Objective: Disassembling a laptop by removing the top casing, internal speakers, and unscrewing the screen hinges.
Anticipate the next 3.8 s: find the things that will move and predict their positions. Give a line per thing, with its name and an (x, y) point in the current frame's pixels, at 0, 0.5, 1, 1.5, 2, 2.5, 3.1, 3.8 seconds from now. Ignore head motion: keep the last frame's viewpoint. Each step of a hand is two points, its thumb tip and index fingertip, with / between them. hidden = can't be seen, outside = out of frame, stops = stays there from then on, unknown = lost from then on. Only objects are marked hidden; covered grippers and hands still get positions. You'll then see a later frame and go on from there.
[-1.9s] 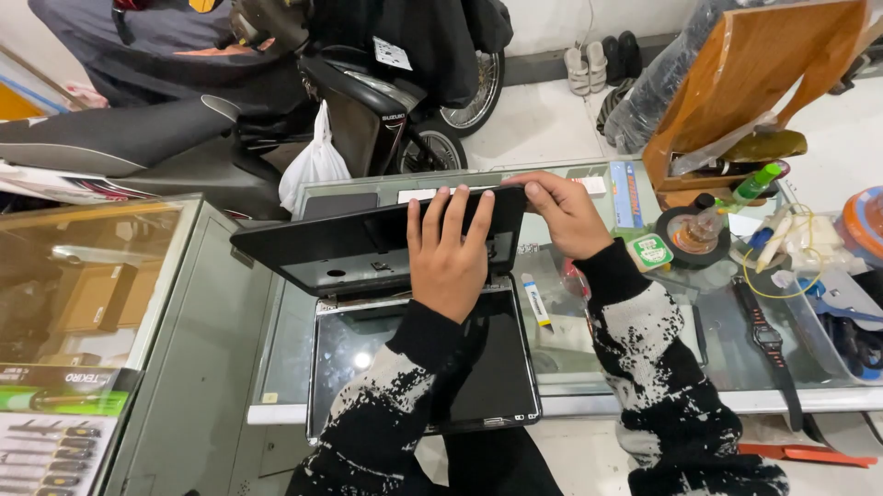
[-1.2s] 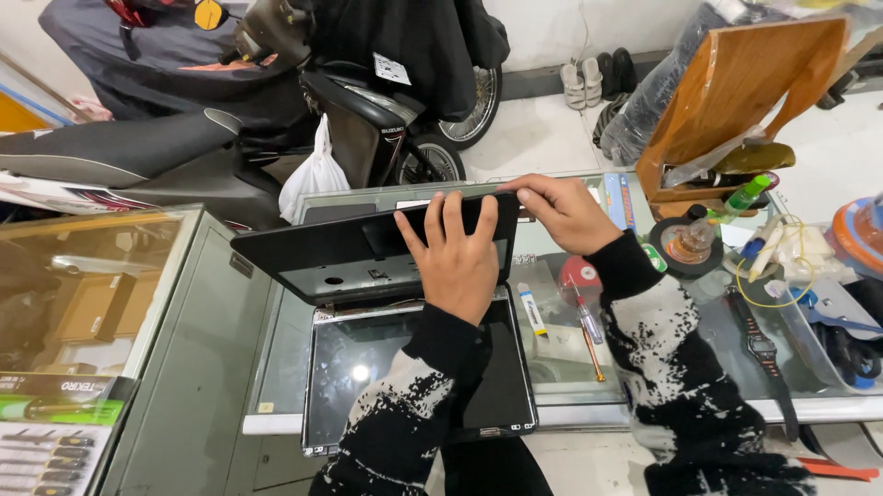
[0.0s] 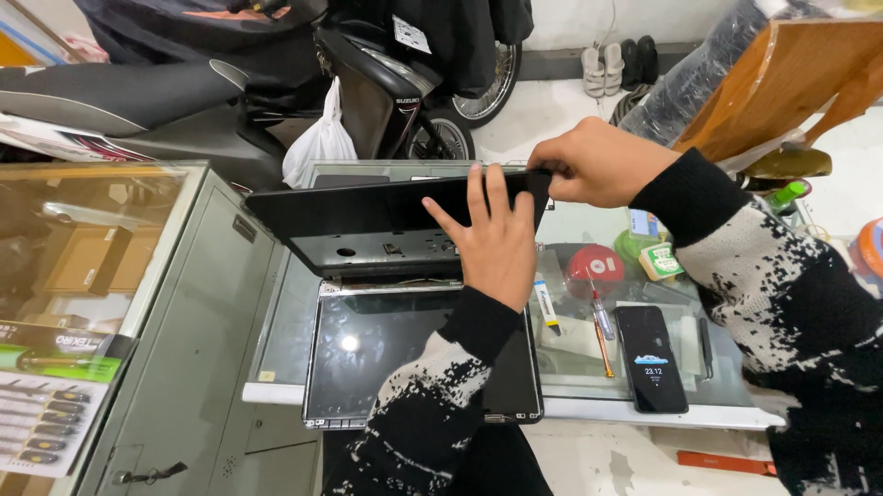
black laptop top casing with touchpad: (400, 226) (397, 225) (393, 234) (383, 240) (364, 253) (405, 258) (392, 292) (399, 369)
left hand: (508, 207)/(522, 196) (509, 214)/(539, 181) (531, 192)/(540, 176) (524, 190)/(532, 192) (463, 218)/(437, 219) (395, 221)/(357, 227) (377, 276)/(353, 274) (379, 411)/(375, 423)
right hand: (559, 178)/(538, 178) (557, 184)/(540, 181) (557, 195)/(540, 179) (559, 193)/(546, 181) (563, 182)/(540, 172) (541, 177)/(537, 169) (538, 181)/(536, 173) (532, 197)/(527, 162)

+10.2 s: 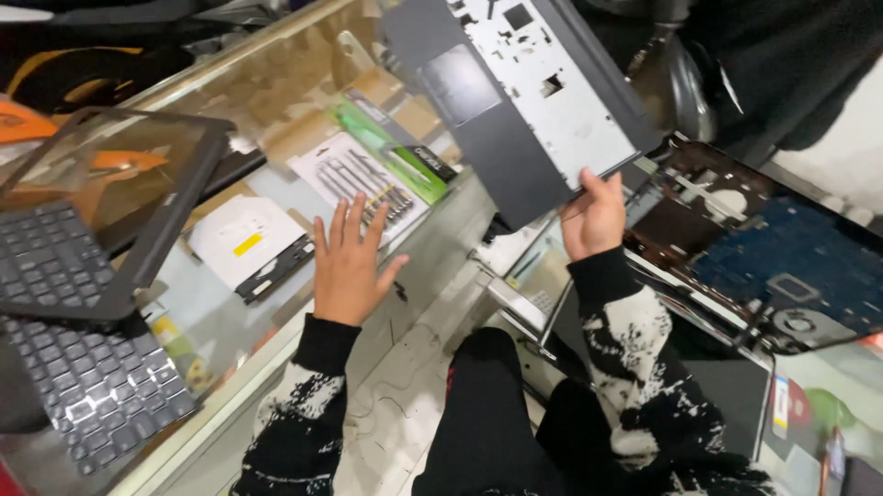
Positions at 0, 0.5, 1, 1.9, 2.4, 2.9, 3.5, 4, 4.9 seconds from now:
black laptop top casing with touchpad: (517, 90) (468, 92) (418, 86) (476, 110) stops
partly disassembled laptop: (704, 314) (704, 314) (704, 314) (704, 314) (704, 314) (704, 314) (717, 315) (736, 319) (752, 320)
left hand: (407, 258)/(384, 205) (405, 253)/(400, 210) (407, 257)/(402, 209) (535, 338)/(531, 307) (851, 319)/(855, 292) outside outside outside outside
right hand: (585, 166)/(599, 144) (530, 129)/(542, 110) (477, 124)/(515, 123) (814, 458)/(810, 450) (826, 424)/(850, 419) (823, 416)/(839, 409) (828, 420)/(839, 413) (830, 421)/(839, 414) outside

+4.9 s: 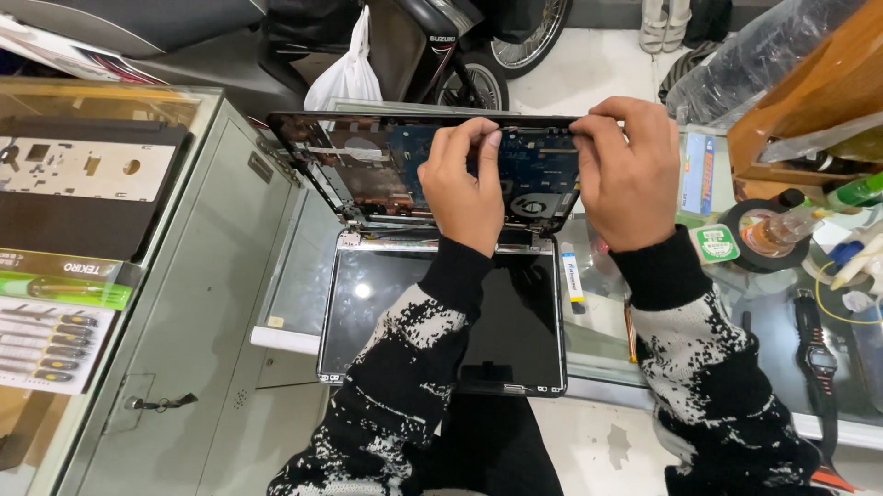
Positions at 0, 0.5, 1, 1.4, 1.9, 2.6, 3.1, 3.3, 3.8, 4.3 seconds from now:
wired pair of black laptop speakers: hidden hidden hidden hidden hidden (539, 152) (546, 137) (524, 139) (534, 144) (521, 149)
left hand: (494, 133)/(495, 129) (513, 142)/(496, 130) (501, 130)/(504, 124) (497, 129)/(501, 129) (506, 137)/(507, 131) (500, 162)/(510, 161) (519, 152)/(522, 138) (519, 154)/(508, 130) (516, 158)/(512, 138) (523, 146)/(513, 139)
right hand: (584, 129)/(579, 130) (599, 129)/(597, 126) (601, 127)/(599, 126) (594, 130)/(595, 131) (597, 134)/(593, 136) (588, 147)/(606, 102) (558, 140)/(578, 135) (555, 140)/(568, 131) stops

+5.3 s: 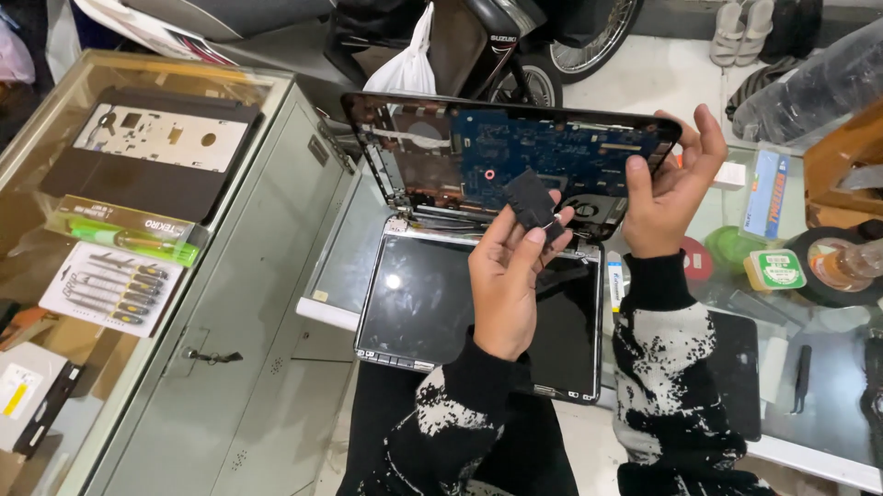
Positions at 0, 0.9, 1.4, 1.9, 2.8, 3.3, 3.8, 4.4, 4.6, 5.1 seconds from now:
wired pair of black laptop speakers: (533, 207) (462, 267) (452, 277) (456, 292) (414, 330) (419, 355) (421, 368) (445, 419) (457, 421) (461, 420)
left hand: (542, 231)/(530, 188) (452, 286)/(468, 250) (444, 299)/(453, 260) (460, 319)/(440, 288) (379, 333)/(384, 326) (379, 352)/(393, 337) (375, 368)/(395, 354) (446, 442)/(447, 380) (459, 438)/(466, 391) (461, 428)/(468, 398)
right hand: (635, 153)/(711, 113) (657, 182)/(659, 155) (540, 315)/(558, 292) (460, 360)/(468, 340) (541, 358)/(555, 335) (600, 390)/(612, 343) (641, 391)/(658, 342) (591, 413)/(608, 363) (586, 408)/(602, 357) (583, 392)/(601, 348)

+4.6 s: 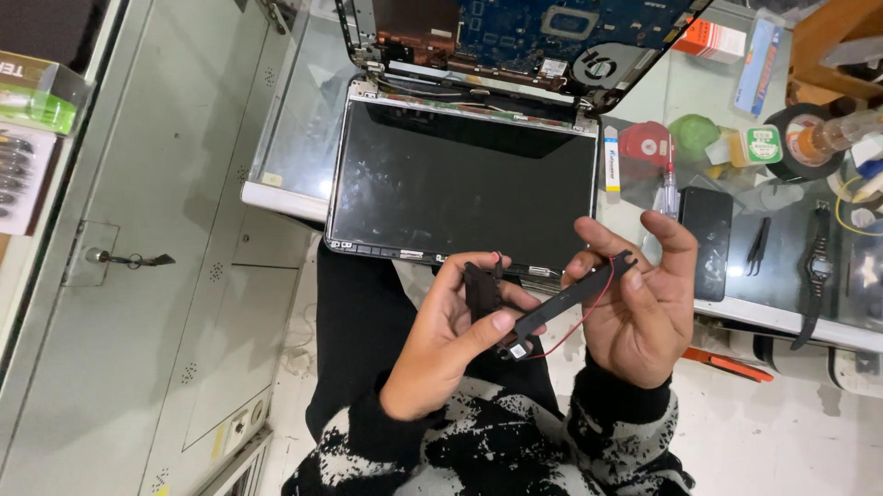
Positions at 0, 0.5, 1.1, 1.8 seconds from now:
wired pair of black laptop speakers: (491, 300) (491, 300) (451, 310) (492, 320)
left hand: (509, 315)/(503, 268) (506, 306)/(502, 276) (430, 270)/(452, 307) (477, 291)/(495, 291)
right hand: (633, 275)/(649, 223) (624, 261)/(639, 216) (611, 302)/(625, 263) (590, 276)/(601, 246)

